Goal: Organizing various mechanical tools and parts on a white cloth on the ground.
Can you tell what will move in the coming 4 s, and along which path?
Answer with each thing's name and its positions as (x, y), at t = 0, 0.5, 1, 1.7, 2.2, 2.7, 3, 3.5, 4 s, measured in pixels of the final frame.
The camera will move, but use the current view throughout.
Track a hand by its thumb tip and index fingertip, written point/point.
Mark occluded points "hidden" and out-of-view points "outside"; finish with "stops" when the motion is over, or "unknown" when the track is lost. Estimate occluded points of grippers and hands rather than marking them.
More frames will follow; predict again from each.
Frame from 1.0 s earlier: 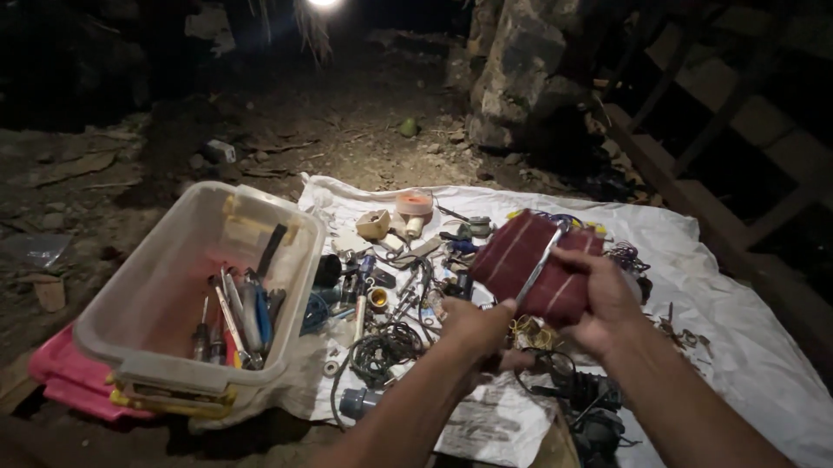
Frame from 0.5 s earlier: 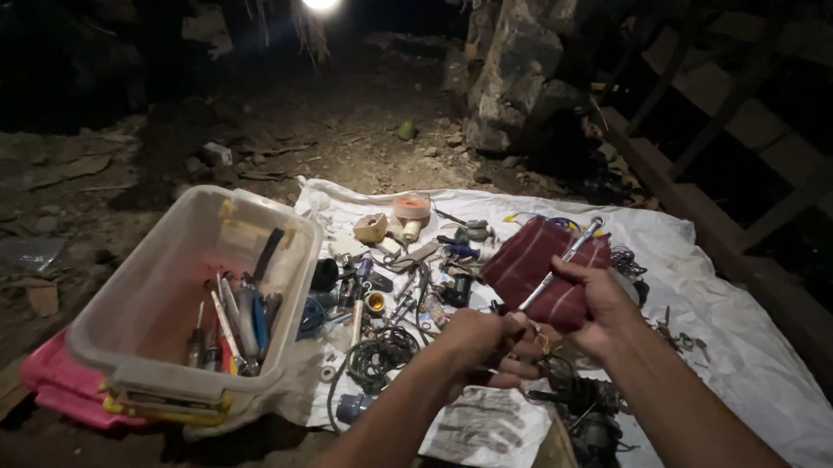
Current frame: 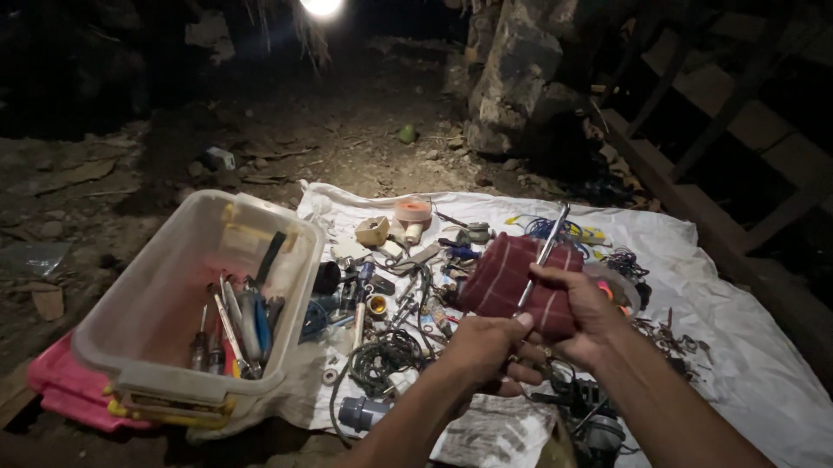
silver ring wrench: (543, 259) (551, 286) (532, 257) (558, 285) (537, 271) (503, 263) (518, 274) (438, 233) (383, 213)
maroon striped cloth: (521, 282) (561, 273) (523, 272) (567, 265) (538, 273) (511, 287) (527, 295) (482, 361) (479, 403)
left hand: (527, 317)/(538, 344) (543, 341)/(537, 364) (512, 294)/(487, 312) (520, 316)/(532, 383) (544, 317)/(513, 348) (495, 299)/(464, 307) (486, 298)/(481, 322) (428, 274)/(438, 268) (380, 258)/(379, 262)
right hand: (533, 268)/(519, 271) (568, 258)/(565, 251) (529, 256)/(522, 251) (598, 244)/(587, 240) (538, 260)/(541, 257) (518, 265)/(506, 263) (538, 273)/(526, 270) (502, 350)/(488, 335) (458, 326)/(464, 303)

